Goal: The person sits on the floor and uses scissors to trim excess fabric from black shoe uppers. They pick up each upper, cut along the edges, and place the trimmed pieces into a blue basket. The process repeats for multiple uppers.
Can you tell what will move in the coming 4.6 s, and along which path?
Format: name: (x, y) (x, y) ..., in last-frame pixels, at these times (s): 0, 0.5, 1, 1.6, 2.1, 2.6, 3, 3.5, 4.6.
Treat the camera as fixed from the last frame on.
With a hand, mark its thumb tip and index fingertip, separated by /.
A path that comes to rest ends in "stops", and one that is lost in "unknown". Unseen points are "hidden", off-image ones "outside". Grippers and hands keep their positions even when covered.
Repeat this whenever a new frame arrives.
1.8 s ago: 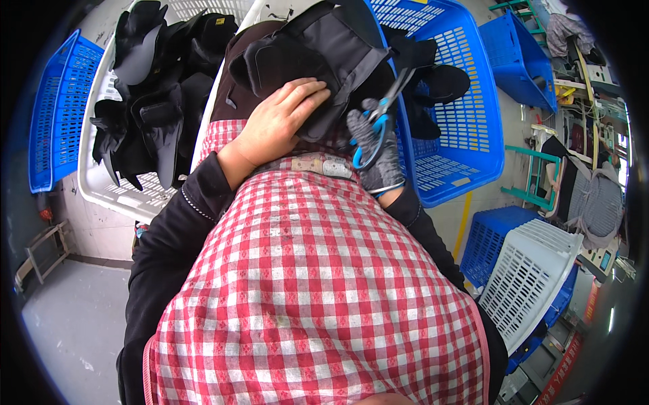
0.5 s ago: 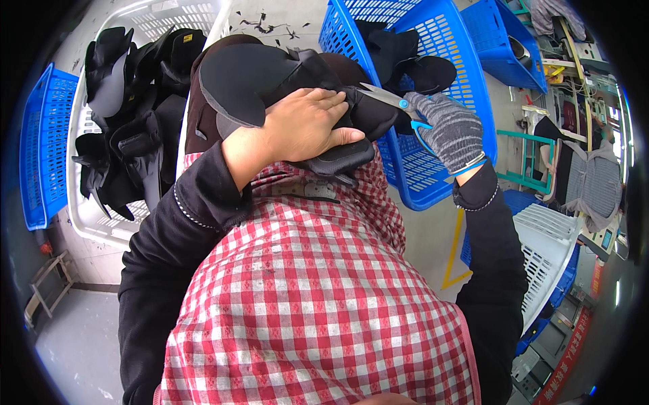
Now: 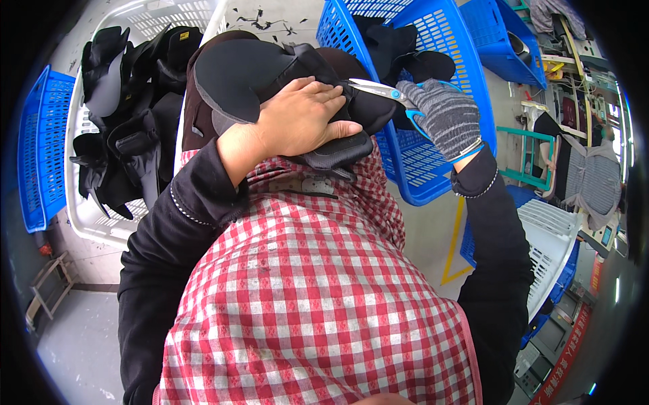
blue-handled scissors: (396, 95) (396, 95) (394, 89) (426, 72) (378, 79) (377, 78) (423, 62) (373, 79) hidden
black shoe upper: (294, 96) (299, 95) (295, 99) (293, 95) (298, 101) (298, 107) (291, 79) (287, 19) (332, 138)
left hand: (353, 134)/(341, 94) (352, 134)/(342, 95) (351, 132)/(341, 93) (349, 131)/(340, 93) (335, 77)/(335, 72) (322, 56)/(327, 52) (255, 171)/(244, 134) (239, 82)/(202, 30) (299, 50)/(296, 39)
right hand: (418, 108)/(407, 83) (415, 110)/(404, 82) (416, 97)/(400, 75) (407, 86)/(405, 73) (359, 107)/(369, 76) (365, 101)/(366, 78) (386, 80)/(406, 55) (347, 87)/(369, 65) (341, 54)/(323, 39)

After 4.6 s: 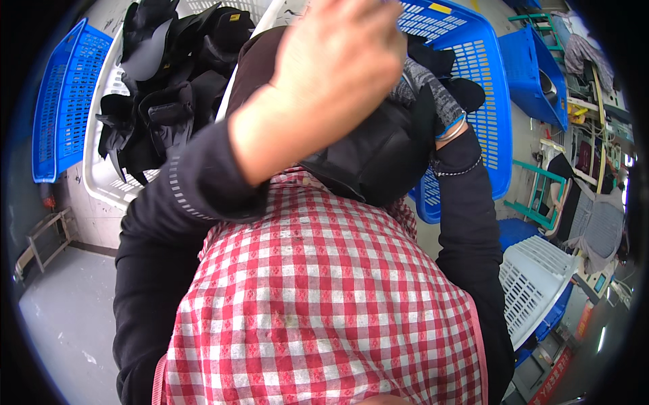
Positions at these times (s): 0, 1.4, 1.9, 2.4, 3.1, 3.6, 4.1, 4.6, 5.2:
blue-handled scissors: hidden (425, 77) (429, 78) (428, 81) (421, 81) (419, 81) (430, 65) (436, 46) (362, 137)
black shoe upper: (370, 147) (383, 140) (385, 136) (390, 137) (389, 137) (382, 132) (377, 131) (293, 27) (303, 78)
left hand: (364, 63)/(364, 53) (372, 80)/(376, 72) (374, 82)/(379, 73) (376, 80)/(381, 72) (374, 78)/(380, 70) (374, 72)/(377, 67) (363, 66)/(357, 48) (320, 95)/(331, 65) (289, 116)/(275, 15)
right hand: (392, 73)/(377, 55) (467, 91)/(451, 65) (463, 88)/(442, 63) (464, 79)/(458, 68) (452, 79)/(446, 69) (453, 83)/(449, 72) (444, 91)/(440, 69) (440, 48)/(409, 41) (350, 159)/(347, 133)

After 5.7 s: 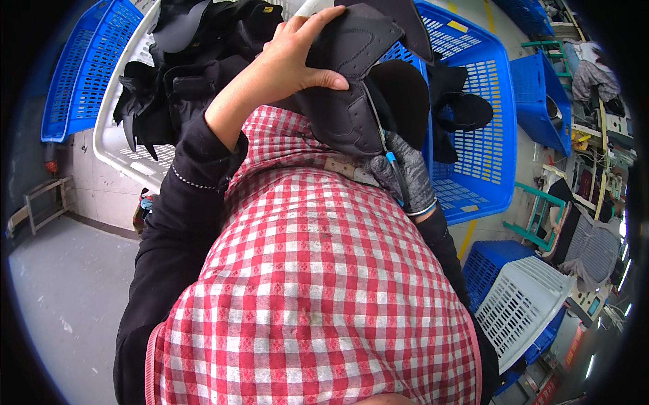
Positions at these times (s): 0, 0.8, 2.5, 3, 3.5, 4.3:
blue-handled scissors: (386, 149) (387, 134) (404, 102) (386, 140) (380, 128) (389, 123)
left hand: (342, 86)/(340, 6) (344, 87)/(340, 12) (334, 94)/(360, 43) (317, 95)/(347, 32) (318, 88)/(351, 36) (326, 87)/(361, 45)
right hand: (367, 157)/(369, 134) (372, 155)/(384, 123) (397, 108)/(387, 98) (384, 152)/(373, 144) (391, 122)/(370, 125) (389, 139)/(379, 127)

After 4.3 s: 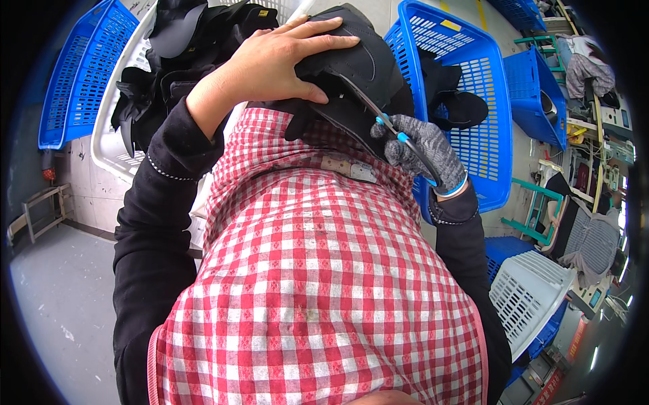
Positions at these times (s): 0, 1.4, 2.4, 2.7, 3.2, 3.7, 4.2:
blue-handled scissors: (385, 122) (386, 119) (371, 127) (373, 131) (456, 105) (416, 94) (458, 119)
black shoe upper: (345, 76) (352, 65) (353, 76) (354, 80) (359, 78) (366, 78) (363, 67)
left hand: (320, 87)/(354, 42) (326, 78)/(329, 39) (323, 84)/(326, 52) (320, 86)/(323, 58) (329, 89)/(330, 56) (333, 107)/(350, 58) (305, 74)/(322, 39)
right hand: (385, 138)/(375, 127) (378, 146)/(390, 118) (379, 136)/(362, 138) (373, 149)/(362, 144) (451, 103)/(436, 93) (387, 101)/(407, 78) (441, 131)/(434, 105)

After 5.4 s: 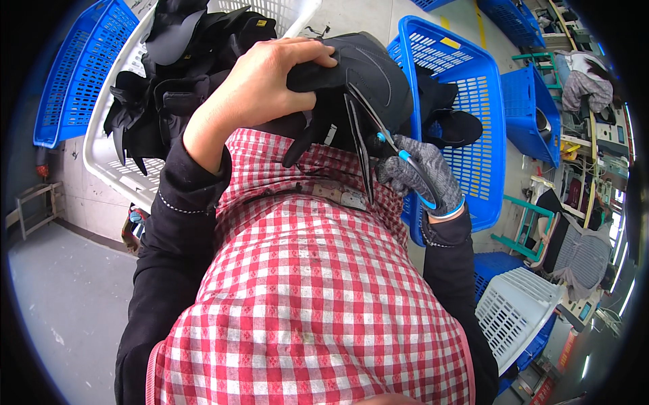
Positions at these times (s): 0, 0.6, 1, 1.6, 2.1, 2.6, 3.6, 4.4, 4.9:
blue-handled scissors: (386, 139) (455, 123) (406, 35) (416, 109) (400, 166) (372, 160) (377, 163) (382, 166) (409, 184)
black shoe upper: (353, 89) (351, 81) (354, 100) (347, 107) (358, 107) (352, 107) (359, 109) (359, 110) (380, 120)
left hand: (300, 93)/(324, 61) (312, 103)/(310, 59) (331, 90)/(367, 17) (341, 131)/(355, 89) (359, 123)/(370, 104) (353, 111)/(361, 99) (361, 120)/(367, 108) (364, 124)/(371, 111) (382, 137)/(389, 125)
right hand: (388, 158)/(378, 144) (450, 141)/(424, 118) (389, 74)/(399, 42) (388, 130)/(397, 98) (399, 178)/(380, 159) (369, 172)/(363, 150) (376, 175)/(369, 155) (389, 177)/(367, 169) (417, 195)/(399, 173)

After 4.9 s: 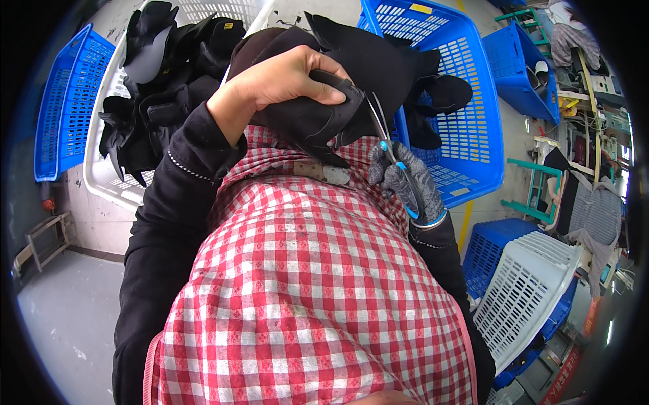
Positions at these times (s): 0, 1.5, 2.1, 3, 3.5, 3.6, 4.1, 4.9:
blue-handled scissors: (388, 150) (397, 143) (395, 138) (395, 137) (380, 128) (386, 121) (341, 98) (346, 104)
black shoe upper: (340, 89) (342, 87) (336, 89) (336, 91) (342, 90) (341, 103) (316, 97) (317, 106)
left hand: (344, 104)/(352, 92) (342, 110)/(349, 95) (339, 106)/(342, 95) (335, 103)/(332, 101) (332, 110)/(324, 110) (329, 111)/(325, 108) (322, 114)/(318, 106) (313, 118)/(309, 91)
right hand: (396, 158)/(378, 141) (394, 170)/(388, 145) (392, 164)/(384, 138) (390, 165)/(390, 130) (382, 148)/(380, 125) (393, 122)/(381, 118) (324, 123)/(339, 95) (327, 123)/(340, 95)

